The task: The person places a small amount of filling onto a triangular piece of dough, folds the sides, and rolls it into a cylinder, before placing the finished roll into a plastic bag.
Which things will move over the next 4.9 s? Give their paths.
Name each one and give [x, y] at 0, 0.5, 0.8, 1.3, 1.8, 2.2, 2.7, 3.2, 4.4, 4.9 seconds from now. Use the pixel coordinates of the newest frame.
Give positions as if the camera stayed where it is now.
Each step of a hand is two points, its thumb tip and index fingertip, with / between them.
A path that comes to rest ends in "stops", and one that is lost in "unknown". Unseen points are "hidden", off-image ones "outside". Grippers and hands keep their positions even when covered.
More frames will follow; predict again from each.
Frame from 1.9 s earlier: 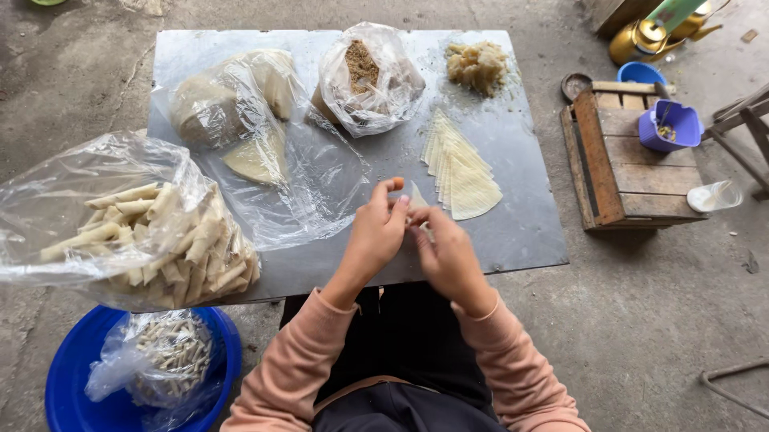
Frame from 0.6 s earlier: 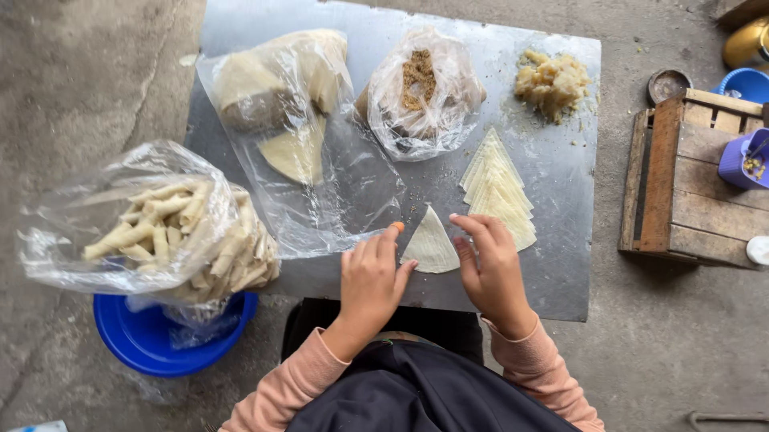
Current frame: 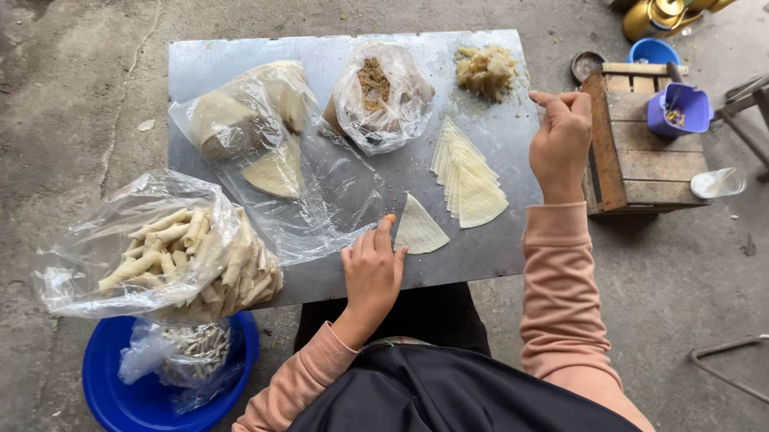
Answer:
small clear plastic spoon: hidden hidden hidden hidden hidden [377, 83] [413, 94] [441, 231] hidden hidden
left hand: [406, 251]/[389, 216] [409, 251]/[401, 223] [408, 257]/[390, 225] [407, 257]/[390, 224] [404, 258]/[383, 225] [399, 257]/[383, 226] [396, 257]/[381, 227] [394, 256]/[377, 226] [402, 255]/[388, 222] [407, 253]/[393, 220]
right hand: [549, 115]/[532, 97] [514, 116]/[495, 94] [514, 113]/[492, 105] [437, 218]/[409, 209] [400, 143]/[414, 110] [387, 81]/[386, 76] [443, 92]/[435, 86] [479, 230]/[470, 224] [406, 118]/[419, 83] [469, 258]/[442, 249]

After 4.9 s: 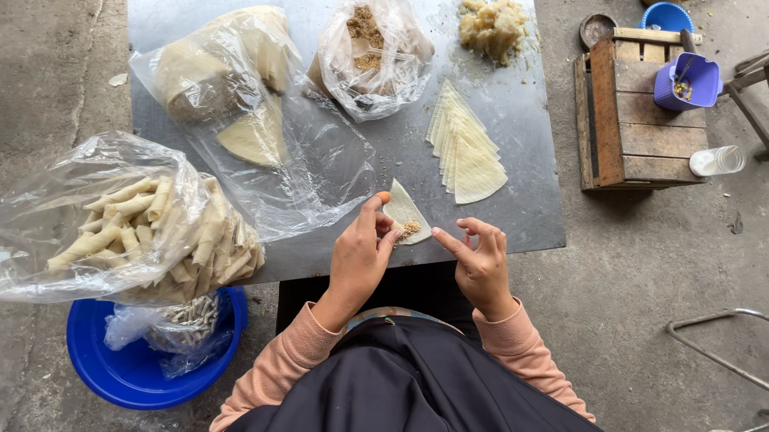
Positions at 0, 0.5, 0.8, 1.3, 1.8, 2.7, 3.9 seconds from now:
left hand: [398, 231]/[385, 195] [395, 232]/[387, 197] [394, 233]/[388, 199] [395, 242]/[403, 216] [395, 227]/[389, 196] [397, 221]/[400, 199] [391, 214]/[399, 198]
right hand: [465, 240]/[436, 229] [439, 238]/[427, 228] [410, 235]/[410, 224] [413, 254]/[403, 233] [403, 229]/[411, 220] [411, 226]/[411, 219] [411, 214]/[409, 210]

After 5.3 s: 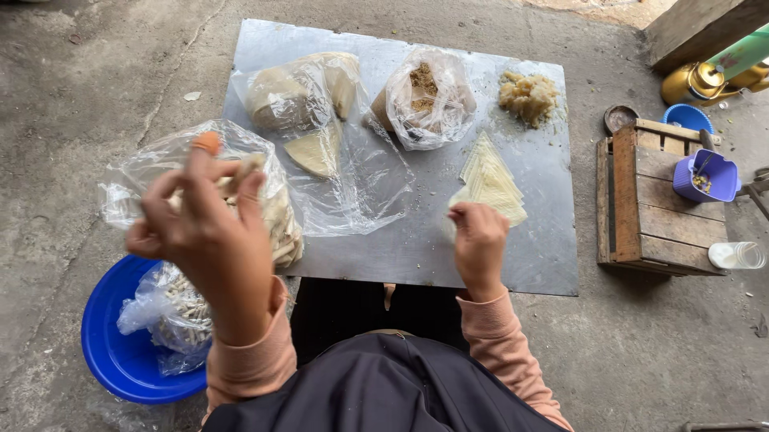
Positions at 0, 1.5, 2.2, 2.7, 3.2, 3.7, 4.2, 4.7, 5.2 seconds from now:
triangular dough wrapper: [469, 206] [435, 222] [435, 222] [435, 222] [435, 222] [435, 222] [440, 219] stops
small clear plastic spoon: hidden [431, 91] [465, 189] [443, 235] [453, 246] [430, 95] hidden hidden hidden
left hand: [262, 179]/[217, 163] [418, 228]/[412, 198] [409, 231]/[401, 203] [409, 236]/[402, 209] [409, 231]/[403, 209] [415, 233]/[409, 206] [420, 233]/[422, 206] [419, 244]/[426, 214] [420, 248]/[431, 222]
right hand: [448, 212]/[453, 209] [457, 83]/[443, 83] [508, 190]/[494, 187] [469, 241]/[457, 236] [482, 259]/[472, 254] [468, 99]/[448, 89] [450, 252]/[458, 242] [435, 241]/[436, 232] [429, 252]/[429, 239]

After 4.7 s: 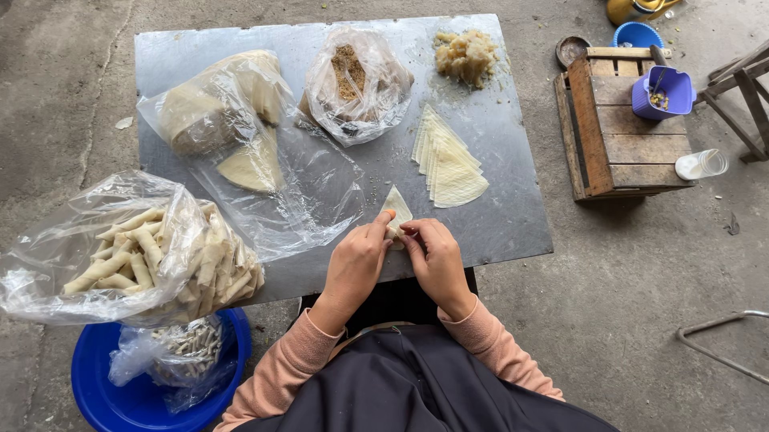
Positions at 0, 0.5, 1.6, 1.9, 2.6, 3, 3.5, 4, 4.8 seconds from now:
triangular dough wrapper: [395, 214] [397, 215] [394, 210] [398, 213] [398, 213] [404, 225] [403, 222] [404, 194] [143, 222]
left hand: [389, 242]/[390, 211] [391, 246]/[396, 219] [391, 222]/[384, 204] [392, 229]/[393, 203] [391, 216]/[393, 201] [401, 227]/[400, 207] [397, 226]/[388, 202] [406, 203]/[396, 166] [180, 223]/[140, 212]
right hand: [405, 236]/[404, 227] [401, 249]/[399, 235] [400, 222]/[407, 222] [404, 233]/[406, 223] [405, 215]/[404, 211] [409, 225]/[411, 219] [408, 222]/[414, 206] [446, 163]/[455, 144] [447, 199]/[452, 197]

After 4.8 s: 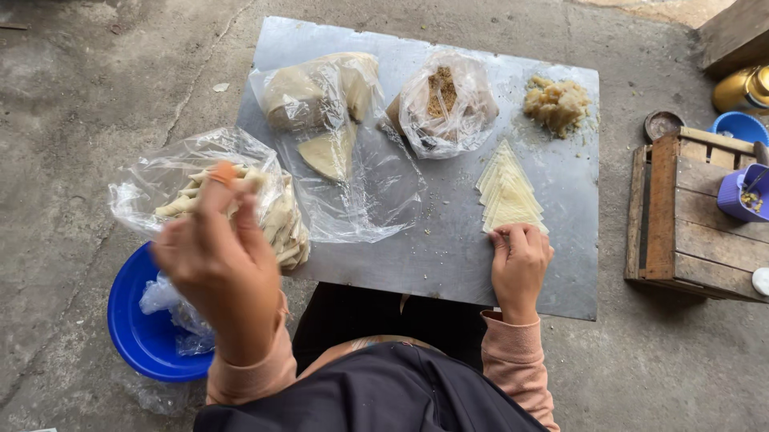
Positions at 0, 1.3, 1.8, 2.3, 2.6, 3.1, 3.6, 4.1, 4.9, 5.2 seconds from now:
triangular dough wrapper: [512, 215] [452, 236] [452, 236] [452, 236] [452, 236] [452, 236] [452, 236] [452, 236] [449, 238] [449, 229]
small clear plastic spoon: hidden [437, 77] [450, 92] [476, 96] [484, 183] [471, 247] [474, 252] [501, 125] hidden hidden
left hand: [254, 190]/[225, 172] [427, 239]/[434, 213] [433, 246]/[423, 212] [430, 246]/[425, 217] [430, 247]/[424, 217] [431, 249]/[426, 218] [432, 247]/[426, 215] [435, 240]/[431, 212] [440, 247]/[442, 214] [441, 248]/[444, 217]
right hand: [493, 232]/[498, 231] [443, 85]/[447, 77] [466, 84]/[461, 82] [520, 101]/[510, 97] [532, 193]/[523, 187] [505, 253]/[501, 247] [510, 262]/[508, 257] [543, 140]/[538, 133] [468, 255]/[478, 251] [452, 255]/[455, 245]

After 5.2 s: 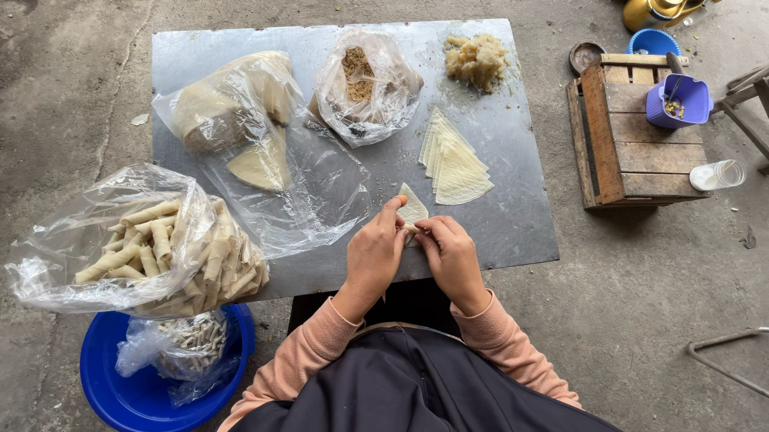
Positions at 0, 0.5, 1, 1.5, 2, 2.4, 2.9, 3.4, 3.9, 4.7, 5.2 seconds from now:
triangular dough wrapper: [411, 210] [408, 212] [409, 207] [410, 206] [408, 205] [408, 207] [406, 205] [405, 216] [407, 198] [225, 197] hidden
triangular dough wrapper: [460, 179] [460, 179] [460, 179] [460, 179] [460, 179] [460, 179] [460, 179] [460, 179] [460, 179] [459, 168] [405, 187]
left hand: [407, 230]/[401, 199] [405, 247]/[412, 224] [410, 232]/[410, 214] [412, 231]/[414, 212] [404, 221]/[408, 205] [404, 218]/[399, 202] [401, 211]/[400, 196] [402, 222]/[402, 209] [397, 168]/[388, 132] [239, 223]/[207, 206] [319, 240]/[293, 220]
right hand: [419, 234]/[420, 223] [422, 244]/[412, 233] [421, 231]/[416, 227] [421, 232]/[421, 225] [418, 225]/[421, 218] [414, 219]/[421, 211] [416, 213]/[419, 205] [416, 221]/[420, 217] [404, 166]/[423, 162] [444, 194]/[449, 191] [394, 212]/[396, 201]

